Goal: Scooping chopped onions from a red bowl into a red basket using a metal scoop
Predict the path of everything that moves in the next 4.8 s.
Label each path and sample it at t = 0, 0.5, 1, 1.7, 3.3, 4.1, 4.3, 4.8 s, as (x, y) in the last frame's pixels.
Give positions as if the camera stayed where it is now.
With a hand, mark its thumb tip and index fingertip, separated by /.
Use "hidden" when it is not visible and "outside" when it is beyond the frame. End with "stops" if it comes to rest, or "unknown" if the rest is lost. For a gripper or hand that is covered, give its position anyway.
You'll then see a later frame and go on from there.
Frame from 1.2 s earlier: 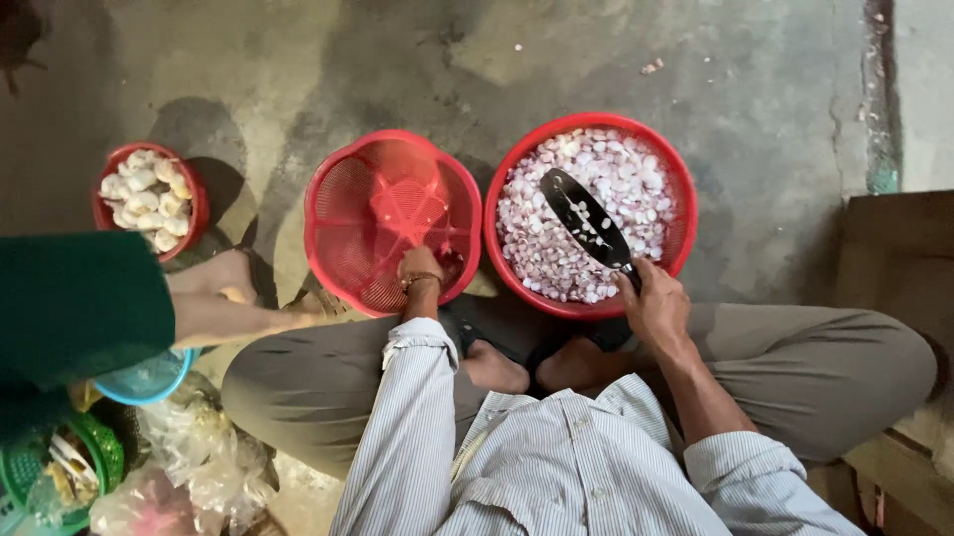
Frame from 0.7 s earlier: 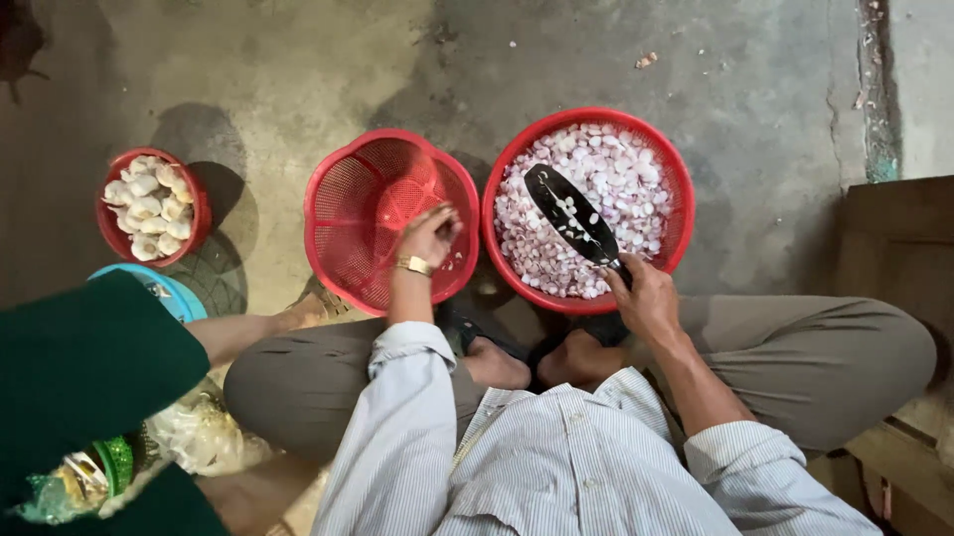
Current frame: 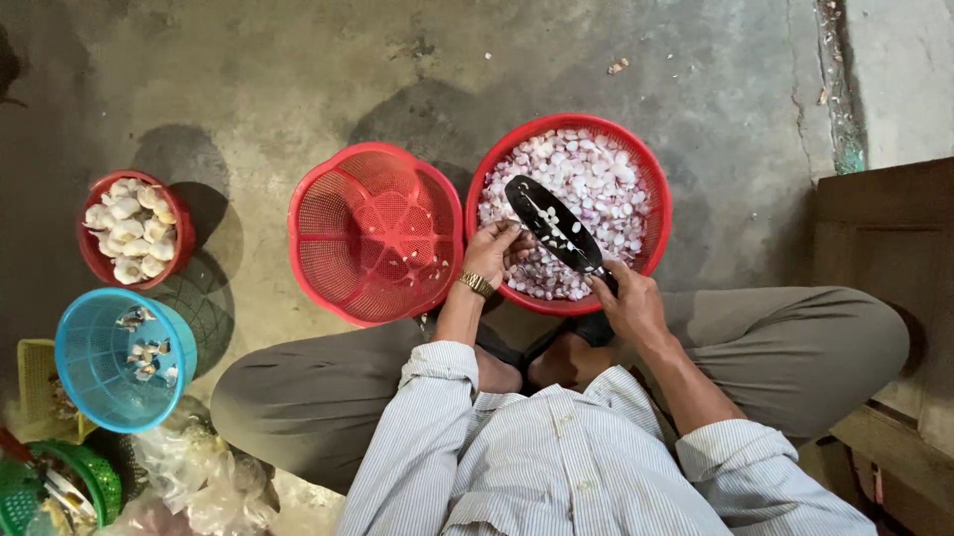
dark metal scoop-shaped slicer: (553, 225) (560, 222) (550, 236) (559, 229) (561, 226) (586, 206) (584, 208) (575, 217)
left hand: (515, 225)/(514, 225) (514, 223)/(514, 224) (516, 222)/(517, 228) (527, 226)/(529, 234) (507, 214)/(519, 224) (493, 224)/(501, 213) (438, 246)/(432, 257) (434, 261)/(431, 262)
right hand: (593, 284)/(604, 268) (595, 282)/(605, 268) (591, 287)/(603, 280) (597, 285)/(610, 279) (594, 285)/(608, 277) (611, 271)/(630, 262) (608, 272)/(625, 266) (605, 277)/(620, 267)

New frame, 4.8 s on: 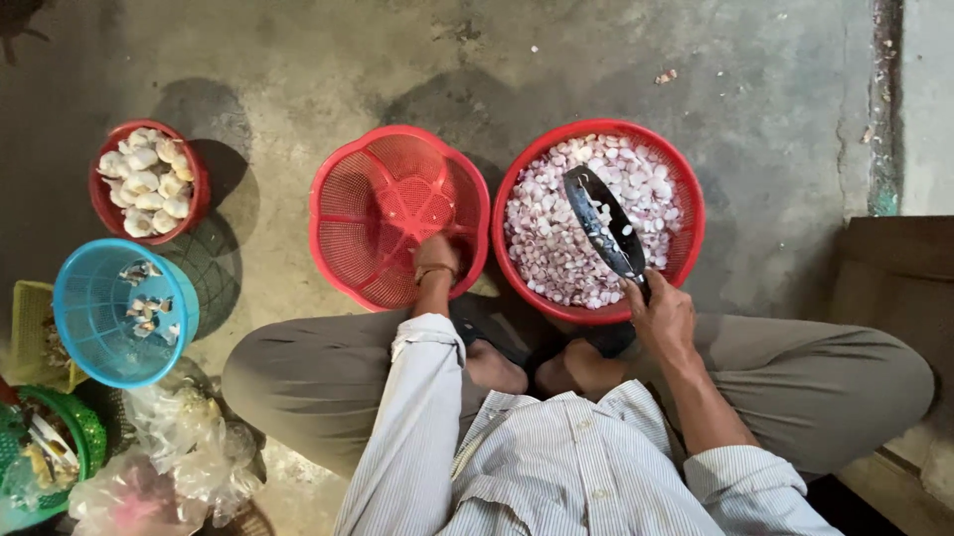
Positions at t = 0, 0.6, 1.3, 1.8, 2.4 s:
dark metal scoop-shaped slicer: (604, 222) (589, 225) (574, 237) (602, 218) (596, 222)
left hand: (451, 249)/(447, 250) (444, 205)/(447, 209) (544, 221)/(544, 223) (550, 236)/(550, 223) (431, 243)/(433, 246)
right hand: (627, 286)/(643, 277) (617, 288)/(630, 279) (609, 294)/(623, 283) (624, 282)/(640, 276) (620, 285)/(636, 277)

